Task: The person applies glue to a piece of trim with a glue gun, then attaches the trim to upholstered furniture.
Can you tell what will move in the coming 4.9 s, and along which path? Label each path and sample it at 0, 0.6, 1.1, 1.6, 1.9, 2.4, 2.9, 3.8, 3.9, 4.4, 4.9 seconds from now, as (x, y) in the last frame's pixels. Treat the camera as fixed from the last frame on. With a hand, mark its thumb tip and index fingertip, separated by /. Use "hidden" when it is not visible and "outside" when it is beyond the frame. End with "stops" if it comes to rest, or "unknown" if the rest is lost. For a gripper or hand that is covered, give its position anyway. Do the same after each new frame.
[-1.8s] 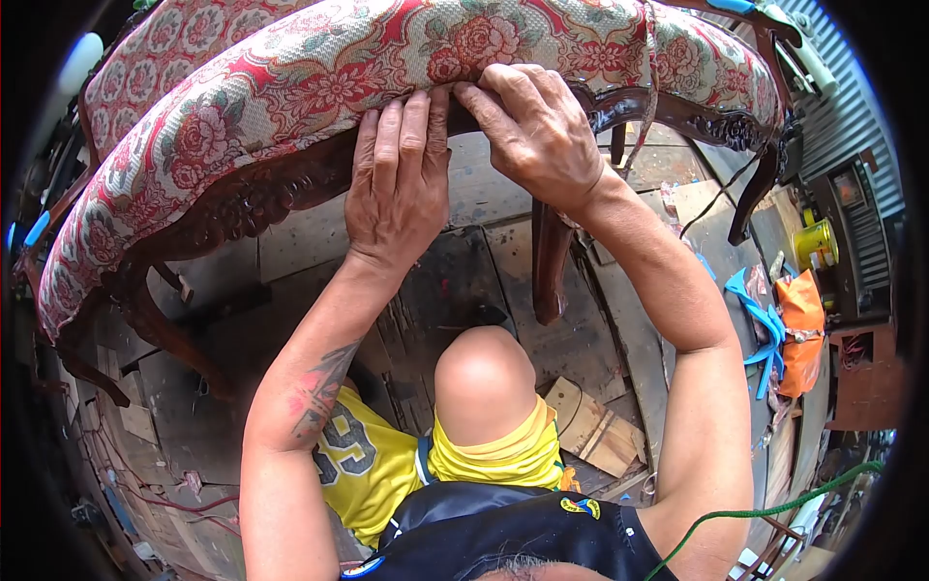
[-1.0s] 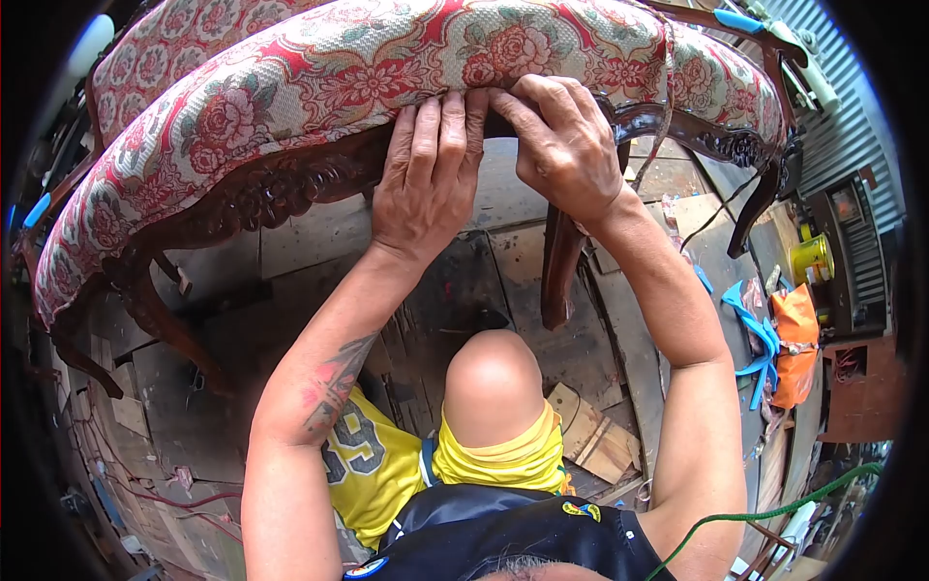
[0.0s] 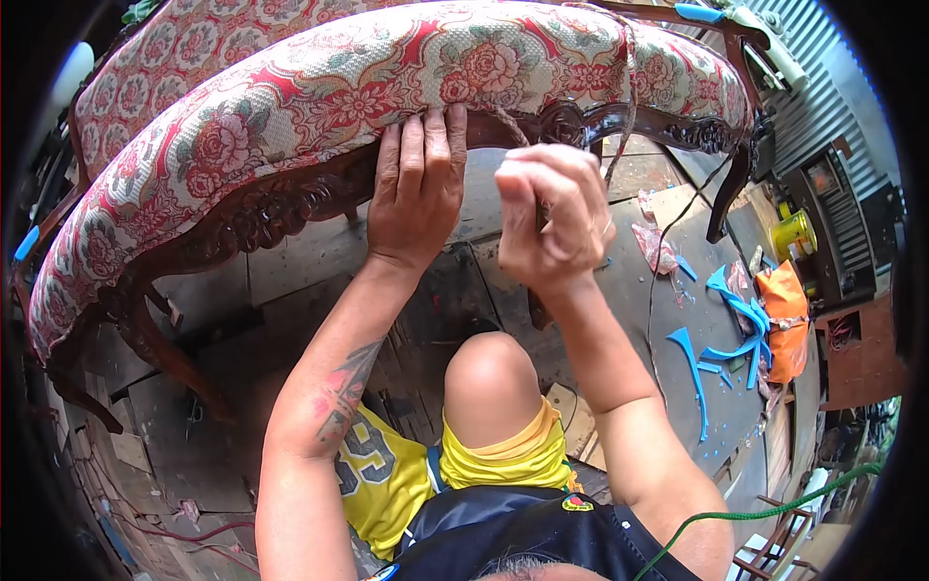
floral fabric trim strip: (515, 131) (534, 183) (533, 184) (532, 185) (533, 180) (573, 250) (559, 241) (547, 221) (545, 220) (542, 215) (540, 209)
left hand: (446, 157)/(454, 110) (444, 156)/(451, 108) (454, 161)/(456, 109) (445, 159)/(453, 110) (453, 159)/(455, 110) (446, 162)/(452, 110) (443, 161)/(452, 109) (427, 181)/(433, 164) (423, 186)/(431, 169) (391, 180)/(397, 148) (389, 180)/(387, 141)
right hand: (482, 173)/(499, 168) (271, 436)/(252, 394) (297, 442)/(273, 412) (278, 439)/(251, 415) (278, 431)/(253, 406) (496, 141)/(492, 102) (490, 136)/(489, 99) (442, 165)/(430, 120) (439, 165)/(429, 121) (443, 164)/(425, 118) (433, 171)/(404, 124)

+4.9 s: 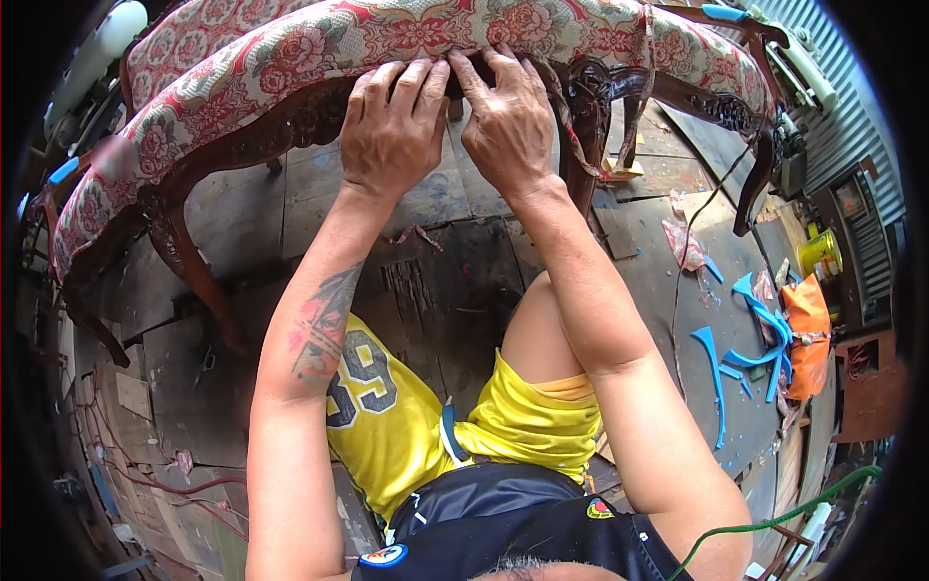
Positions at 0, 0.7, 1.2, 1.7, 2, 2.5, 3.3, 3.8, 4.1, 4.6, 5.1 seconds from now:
left hand: (438, 98)/(440, 63) (406, 71)/(382, 69) (406, 67)/(384, 71) (411, 63)/(380, 65) (369, 65)/(357, 63) (351, 72)/(334, 70) (329, 74)/(309, 66) (413, 104)/(442, 63) (424, 98)/(441, 61) (432, 95)/(459, 66) (438, 102)/(460, 62)
right hand: (476, 97)/(455, 54) (471, 99)/(469, 53) (470, 97)/(469, 55) (462, 99)/(467, 53) (467, 101)/(467, 54) (476, 101)/(467, 55) (484, 99)/(455, 53) (463, 97)/(455, 54) (457, 96)/(455, 54) (469, 100)/(459, 52) (485, 96)/(476, 50)

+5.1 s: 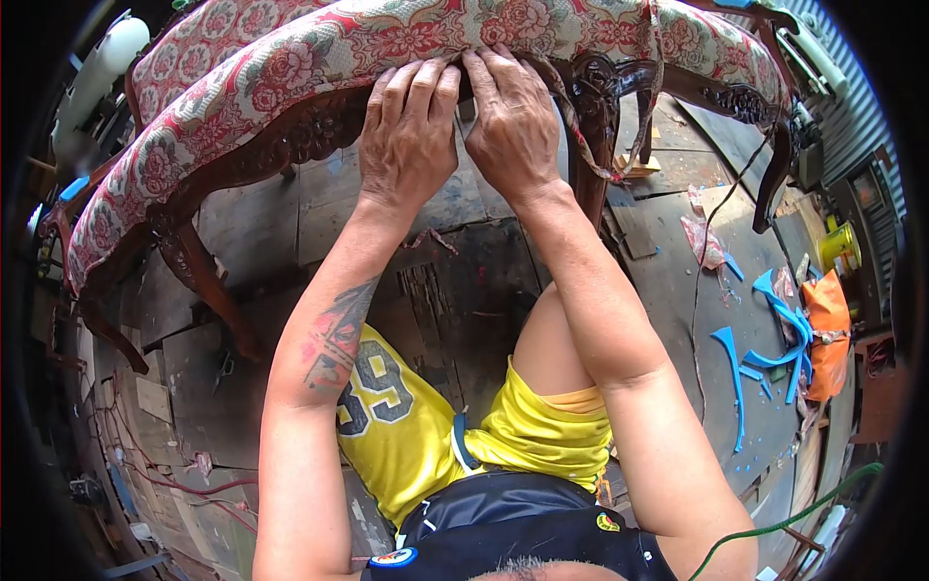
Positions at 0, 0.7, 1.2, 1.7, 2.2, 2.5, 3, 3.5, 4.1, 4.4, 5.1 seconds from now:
left hand: (436, 109)/(455, 67) (453, 113)/(458, 61) (454, 116)/(458, 63) (453, 117)/(456, 65) (452, 125)/(458, 71) (453, 126)/(459, 70) (454, 131)/(459, 79) (252, 173)/(236, 148) (219, 191)/(196, 167) (219, 190)/(193, 171) (153, 242)/(130, 246)

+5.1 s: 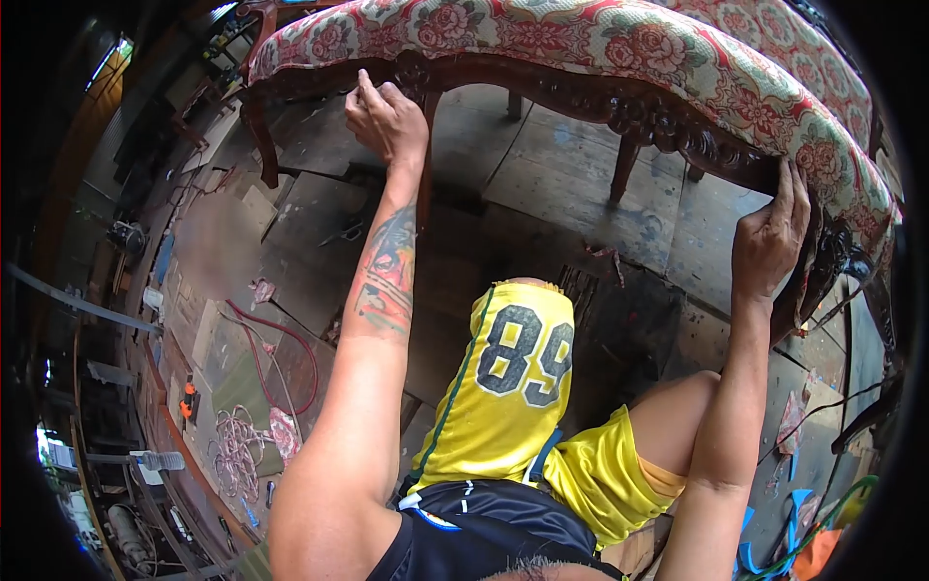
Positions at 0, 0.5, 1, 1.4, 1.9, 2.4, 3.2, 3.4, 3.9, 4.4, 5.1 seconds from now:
floral fabric trim strip: (807, 276) (808, 262) (806, 254) (805, 255) (806, 258) (804, 271) (801, 283) (811, 280) stops
left hand: (390, 84)/(359, 71) (338, 92)/(318, 74) (332, 88)/(320, 64) (344, 85)/(331, 59) (336, 83)/(327, 63) (345, 92)/(327, 75) (217, 377)/(208, 370) (391, 397)/(388, 390) (551, 181)/(557, 170) (749, 197)/(774, 190) (749, 198)/(776, 177)

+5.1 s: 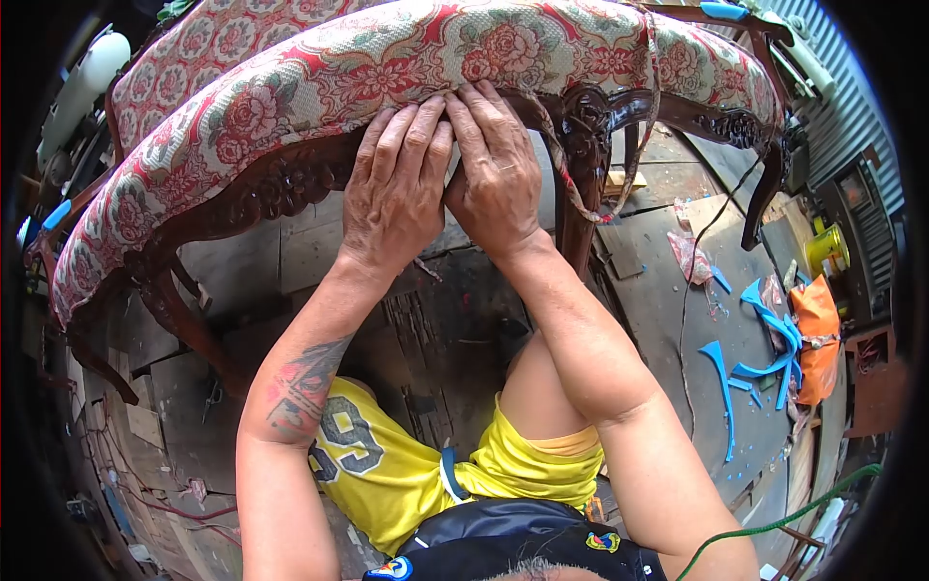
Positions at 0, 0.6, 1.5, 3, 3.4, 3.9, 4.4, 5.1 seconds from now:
floral fabric trim strip: (562, 171) (558, 162) (552, 144) (559, 150) (570, 173) (585, 185) (558, 145) (560, 147)
left hand: (433, 161)/(446, 118) (441, 162)/(443, 118) (439, 160)/(449, 121) (449, 142)/(458, 96) (454, 138)/(463, 95) (460, 137)/(466, 94) (462, 143)/(463, 97) (464, 148)/(462, 96)
right hand: (457, 145)/(452, 96) (463, 140)/(452, 95) (462, 140)/(453, 96) (504, 126)/(499, 83) (514, 125)/(514, 82) (506, 112)/(503, 84) (491, 143)/(486, 79) (490, 152)/(486, 78)

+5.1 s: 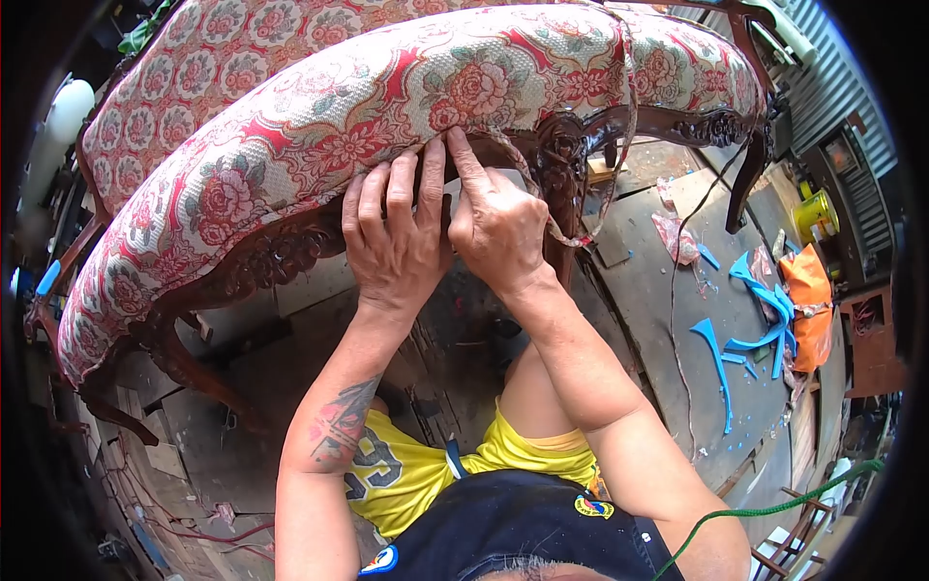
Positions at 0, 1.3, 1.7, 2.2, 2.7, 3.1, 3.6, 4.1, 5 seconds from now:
yellow-orange glue gun: hidden hidden hidden hidden (626, 482) (581, 480) (592, 478) (656, 429) (481, 269)
left hand: (439, 196)/(432, 148) (430, 195)/(429, 149) (438, 194)/(433, 148) (442, 191)/(437, 145) (441, 182)/(434, 142) (456, 187)/(446, 145) (440, 195)/(448, 149) (320, 204)/(316, 180) (343, 181)/(317, 169)
right hand: (466, 196)/(455, 124) (468, 195)/(454, 125) (462, 196)/(454, 123) (463, 191)/(453, 129) (695, 352)/(699, 343) (606, 479)/(617, 486) (574, 475)/(576, 487) (653, 435)/(654, 418) (451, 339)/(464, 317)

